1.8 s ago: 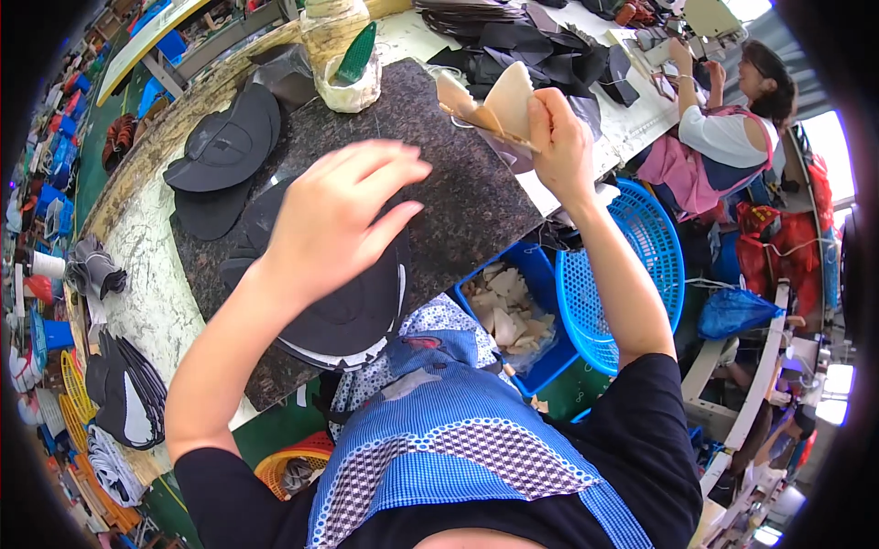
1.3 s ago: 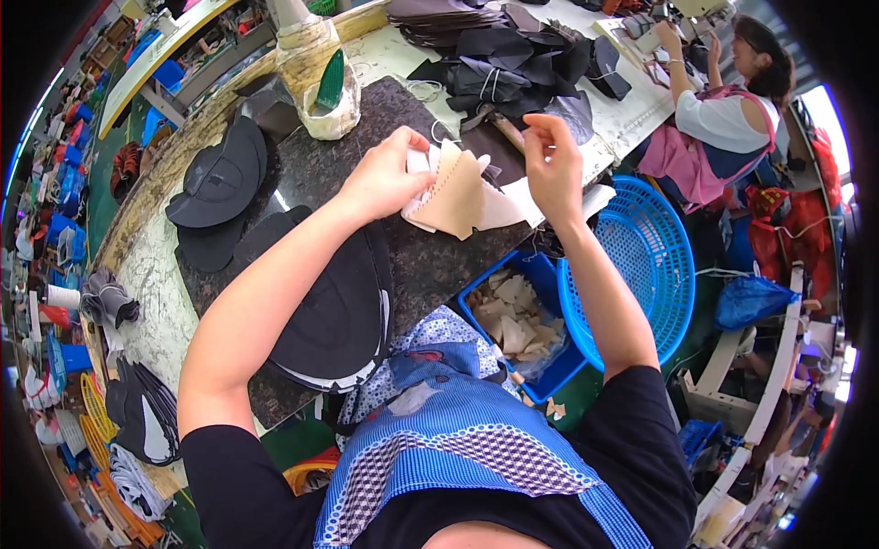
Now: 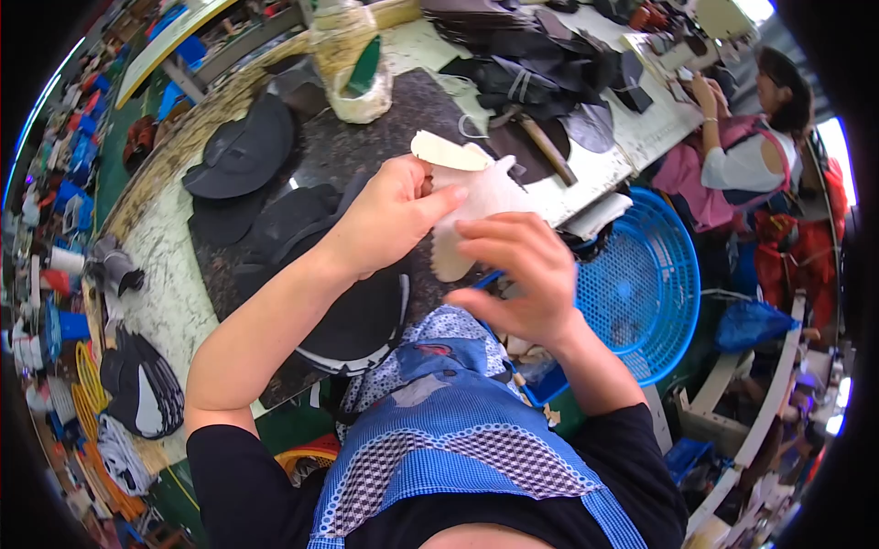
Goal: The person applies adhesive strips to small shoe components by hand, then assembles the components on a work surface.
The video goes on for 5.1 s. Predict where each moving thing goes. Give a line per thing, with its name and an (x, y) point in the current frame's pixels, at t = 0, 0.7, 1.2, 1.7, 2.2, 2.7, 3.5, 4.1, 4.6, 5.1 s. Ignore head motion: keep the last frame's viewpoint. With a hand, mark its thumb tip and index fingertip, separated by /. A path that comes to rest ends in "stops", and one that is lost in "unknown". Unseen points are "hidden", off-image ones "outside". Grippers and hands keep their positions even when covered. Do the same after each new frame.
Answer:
white serrated adhesive strip: (474, 213) (393, 242) (397, 215) (381, 224) (406, 235) (445, 279) (380, 409) (355, 316) (355, 308) (364, 292)
left hand: (476, 193)/(483, 170) (387, 220)/(387, 225) (392, 250)/(390, 238) (382, 243)/(384, 234) (391, 248)/(394, 259) (418, 352)/(403, 347) (370, 426)/(346, 368) (330, 330)/(310, 321) (379, 382)/(374, 335) (375, 344)/(364, 318)
right hand: (466, 268)/(479, 237) (436, 221)/(430, 222) (416, 245)/(411, 230) (417, 244)/(418, 234) (431, 238)/(428, 241) (484, 176)/(461, 187) (417, 405)/(422, 397) (394, 298)/(419, 291) (413, 356)/(368, 298) (418, 312)/(396, 299)

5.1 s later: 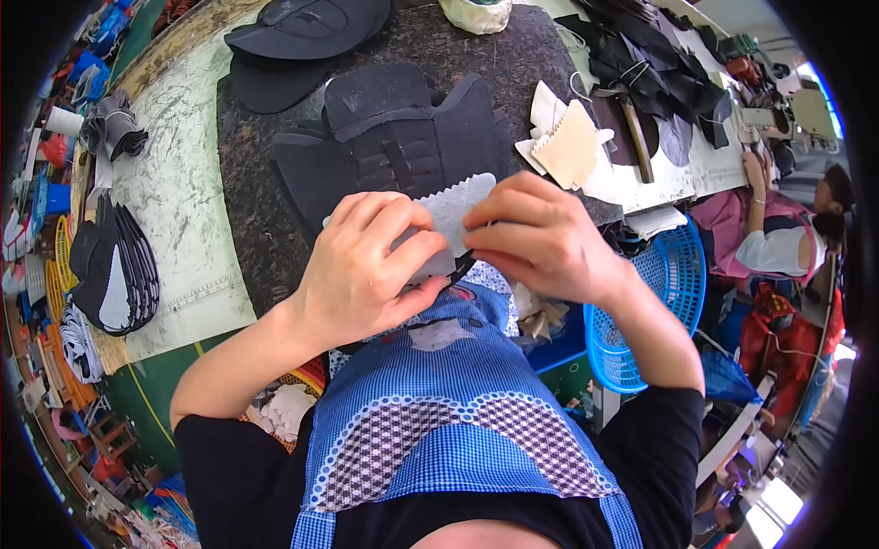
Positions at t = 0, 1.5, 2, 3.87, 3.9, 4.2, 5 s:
white serrated adhesive strip: (442, 217) (419, 236) hidden hidden hidden hidden hidden
white serrated adhesive strip: hidden hidden (552, 150) (511, 248) (499, 254) (481, 328) (469, 279)
black shoe upper: (308, 23) outside (392, 156) stops
left hand: (427, 280)/(430, 247) (261, 43)/(277, 15) (546, 259)/(559, 195) (578, 224)/(535, 206) (577, 239)/(533, 218) (573, 368)/(583, 271) (493, 367)/(479, 378)
right hand: (491, 258)/(478, 236) (584, 183)/(608, 148) (574, 160)/(575, 154) (611, 196)/(594, 201) (600, 222)/(590, 223) (608, 352)/(590, 327) (538, 172)/(505, 190)

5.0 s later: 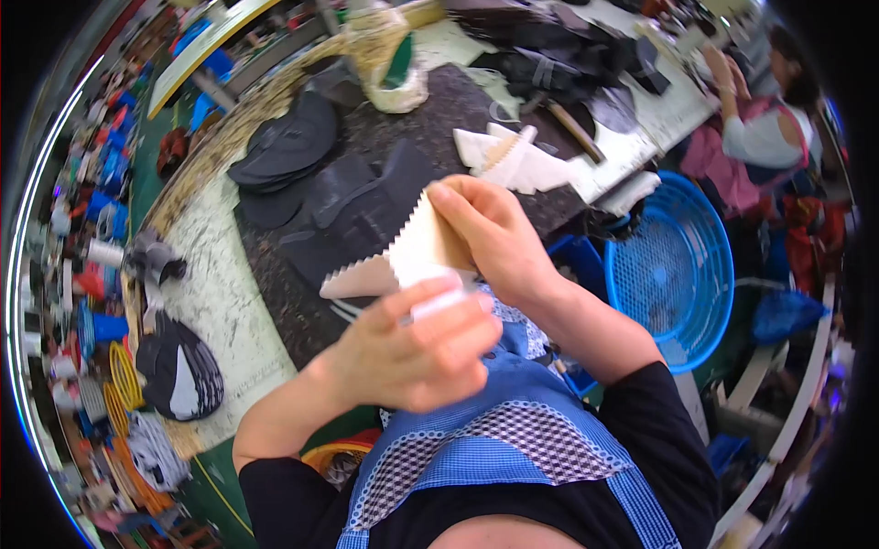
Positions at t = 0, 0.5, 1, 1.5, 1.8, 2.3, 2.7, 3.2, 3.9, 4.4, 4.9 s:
white serrated adhesive strip: (433, 294) (404, 369) (399, 269) (406, 270) (369, 286) (391, 297) hidden hidden hidden hidden hidden
white serrated adhesive strip: hidden hidden hidden hidden hidden hidden (503, 169) (540, 80) (458, 162) (443, 219) (465, 222)
black shoe upper: (284, 141) (284, 141) (284, 141) (284, 141) (284, 141) (269, 141) (356, 236) stops
left hand: (464, 352)/(453, 365) (408, 418)/(404, 348) (355, 292)/(323, 249) (418, 352)/(398, 278) (417, 356)/(407, 289) (295, 142)/(291, 137) (391, 319)/(385, 289) (537, 246)/(520, 189) (456, 190)/(438, 171) (434, 186)/(428, 192) (462, 196)/(449, 193)
right hand: (436, 189)/(424, 215) (507, 340)/(504, 309) (426, 249)/(442, 237) (425, 256)/(449, 233) (435, 296)/(406, 240) (538, 178)/(534, 162) (518, 169)/(508, 153) (544, 85)/(540, 80) (457, 164)/(452, 116) (455, 172)/(451, 170) (512, 199)/(495, 204)

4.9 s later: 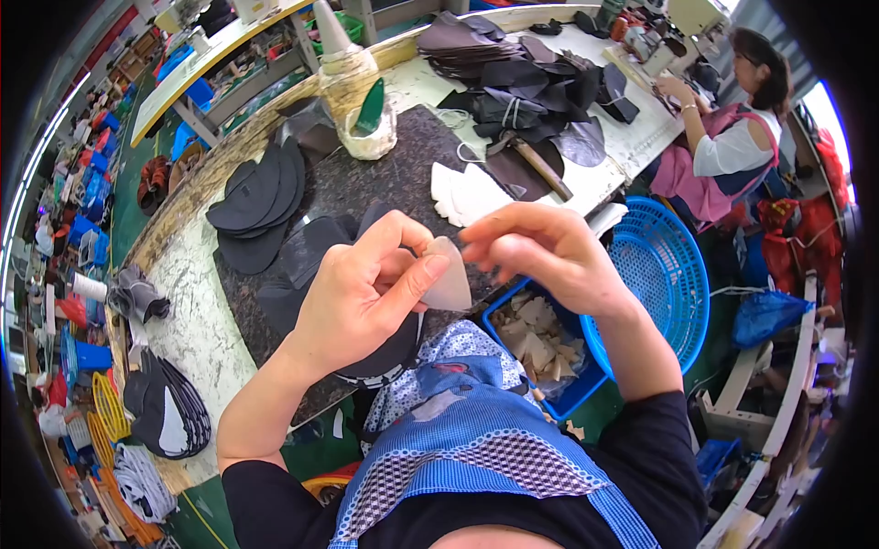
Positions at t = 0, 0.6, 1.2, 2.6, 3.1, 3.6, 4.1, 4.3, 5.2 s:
white serrated adhesive strip: (444, 276) (463, 340) (488, 394) (401, 327) (399, 333) (408, 337) (408, 337) hidden hidden
black shoe upper: (250, 192) (250, 192) (250, 192) (250, 192) (250, 192) (261, 188) (304, 250) (343, 282) (319, 282)
left hand: (440, 259)/(428, 254) (458, 345)/(474, 309) (480, 517)/(462, 487) (357, 366)/(331, 329) (294, 286)/(283, 288) (286, 217)/(280, 203) (344, 341)/(345, 307) (390, 379)/(388, 340) (468, 273)/(463, 227)
right hand: (486, 259)/(471, 261) (471, 328)/(460, 346) (522, 189)/(507, 206) (401, 331)/(417, 319) (425, 378)/(377, 321) (549, 253)/(538, 252) (501, 224)/(514, 200) (495, 226)/(506, 202) (552, 163)/(557, 157)

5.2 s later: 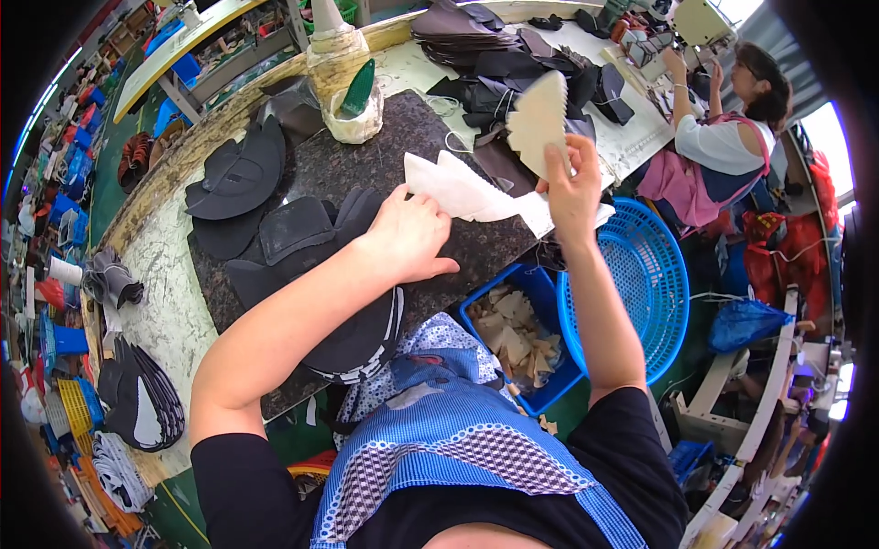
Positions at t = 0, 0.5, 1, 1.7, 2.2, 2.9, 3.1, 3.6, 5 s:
white serrated adhesive strip: (538, 121) (452, 253) (449, 305) (321, 401) (344, 326) (344, 334) (344, 334) hidden hidden
black shoe upper: (236, 172) (236, 172) (236, 172) (236, 172) (236, 172) (244, 168) (232, 151) (317, 275) (321, 272)
left hand: (448, 265)/(443, 217) (455, 232)/(436, 245) (439, 301)/(462, 324) (293, 366)/(330, 366) (300, 330)/(282, 309) (259, 193)/(255, 178) (193, 165)/(191, 152) (363, 358)/(360, 326) (481, 346)/(503, 288)
right hand: (540, 157)/(546, 150) (487, 234)/(472, 229) (514, 254)/(460, 266) (489, 353)/(479, 331) (373, 314)/(383, 299) (464, 244)/(452, 226) (488, 198)/(492, 182) (486, 180)/(493, 165) (494, 350)/(488, 363)

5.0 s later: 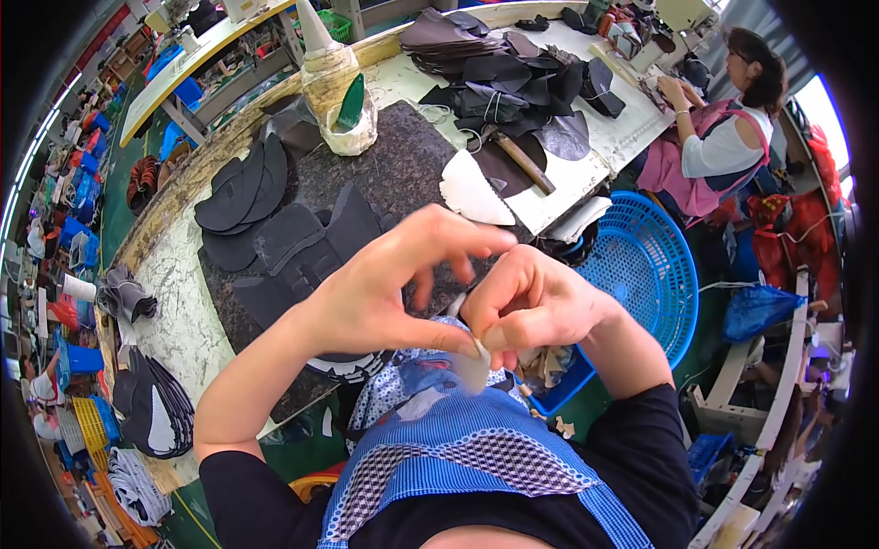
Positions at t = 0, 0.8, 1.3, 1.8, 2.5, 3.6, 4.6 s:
white serrated adhesive strip: (468, 357) (372, 395) (400, 432) (354, 320) (353, 330) hidden hidden
white serrated adhesive strip: (472, 191) (472, 191) (472, 191) (472, 191) (472, 191) (480, 161) (439, 202)
black shoe upper: (231, 189) (231, 189) (231, 189) (231, 189) (231, 189) (319, 287) (239, 290)
left hand: (470, 336)/(487, 278) (212, 337)/(271, 374) (367, 437)/(352, 361) (315, 326)/(300, 325) (353, 381)/(324, 337) (356, 359)/(356, 329) (377, 256)/(367, 203)
right hand: (483, 340)/(479, 353) (548, 219)/(551, 225) (425, 420)/(425, 412) (376, 305)/(400, 292) (400, 381)/(345, 321) (500, 190)/(519, 197) (494, 165)/(491, 182)

